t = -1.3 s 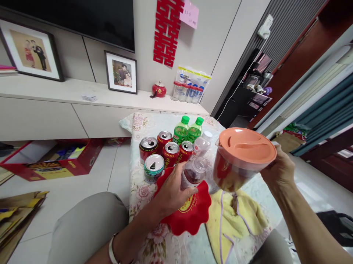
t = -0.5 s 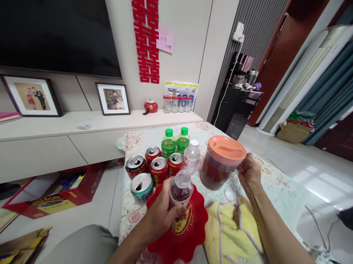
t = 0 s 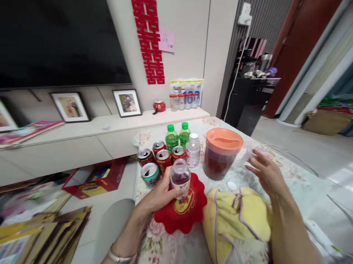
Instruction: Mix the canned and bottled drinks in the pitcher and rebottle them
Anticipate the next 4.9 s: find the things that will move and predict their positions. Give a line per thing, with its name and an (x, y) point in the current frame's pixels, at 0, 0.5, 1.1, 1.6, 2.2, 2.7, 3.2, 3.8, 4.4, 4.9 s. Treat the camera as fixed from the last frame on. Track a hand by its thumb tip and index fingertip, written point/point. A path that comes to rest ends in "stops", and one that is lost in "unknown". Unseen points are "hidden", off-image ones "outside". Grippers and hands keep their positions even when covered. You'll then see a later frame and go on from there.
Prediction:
clear plastic bottle with white label: (180, 178) (179, 176) (183, 183) stops
white bottle cap: (232, 186) (231, 185) (228, 179) (209, 179) (192, 171) (182, 171) stops
left hand: (185, 189)/(180, 169) (190, 184)/(172, 162) (191, 189)/(180, 176) (192, 190)/(180, 175) (193, 185)/(180, 174) stops
right hand: (247, 157)/(248, 152) (231, 191)/(230, 183) (227, 181)/(227, 186) (207, 182)/(201, 169) (186, 177)/(187, 166) (177, 173)/(177, 168) (181, 175)/(175, 163) (179, 178)/(179, 155) (179, 177)/(181, 155) (182, 174)/(183, 155)

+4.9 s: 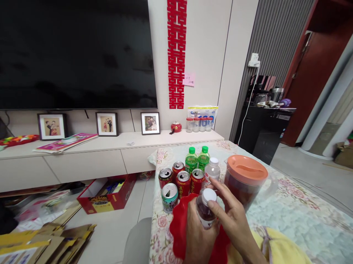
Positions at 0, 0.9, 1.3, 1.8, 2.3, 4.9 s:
clear plastic bottle with white label: (206, 210) (207, 210) (207, 209) (207, 209) (202, 210) (274, 161)
right hand: (209, 198)/(208, 179) (207, 201)/(207, 179) (209, 199)/(204, 181) (209, 199)/(206, 184) (202, 203)/(203, 193) (251, 141)/(250, 141)

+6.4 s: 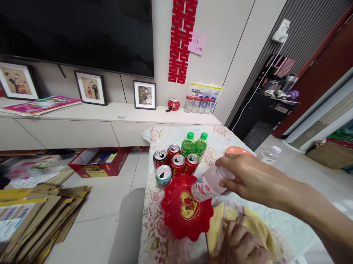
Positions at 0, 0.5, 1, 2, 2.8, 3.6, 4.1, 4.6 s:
clear pitcher with orange lid: (236, 158) (236, 158) (236, 158) (236, 158) (236, 158) (238, 172) (269, 184) (273, 230)
clear plastic bottle with pink label: (210, 184) (200, 197) (202, 200) (199, 199) (190, 193) (194, 194) stops
white bottle cap: hidden (208, 187) (206, 191) (239, 190) (239, 207) (239, 207) (239, 207) hidden
left hand: outside/(274, 256) (206, 215)/(188, 177) (208, 210)/(201, 189) (207, 207)/(198, 184) (203, 200)/(191, 181) (201, 204)/(191, 181) stops
right hand: (225, 180)/(223, 176) (216, 197)/(205, 196) (211, 199)/(209, 199) (236, 194)/(230, 184) (248, 195)/(248, 192) (262, 166)/(256, 171) (290, 172)/(298, 182) (296, 193)/(293, 198)

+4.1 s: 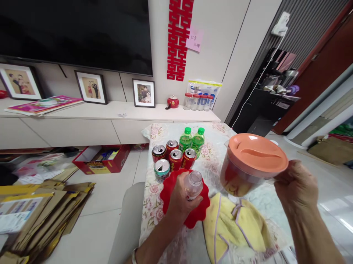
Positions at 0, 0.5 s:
clear pitcher with orange lid: (251, 166) (243, 194)
right hand: (280, 161)/(288, 171) (282, 178)/(281, 184)

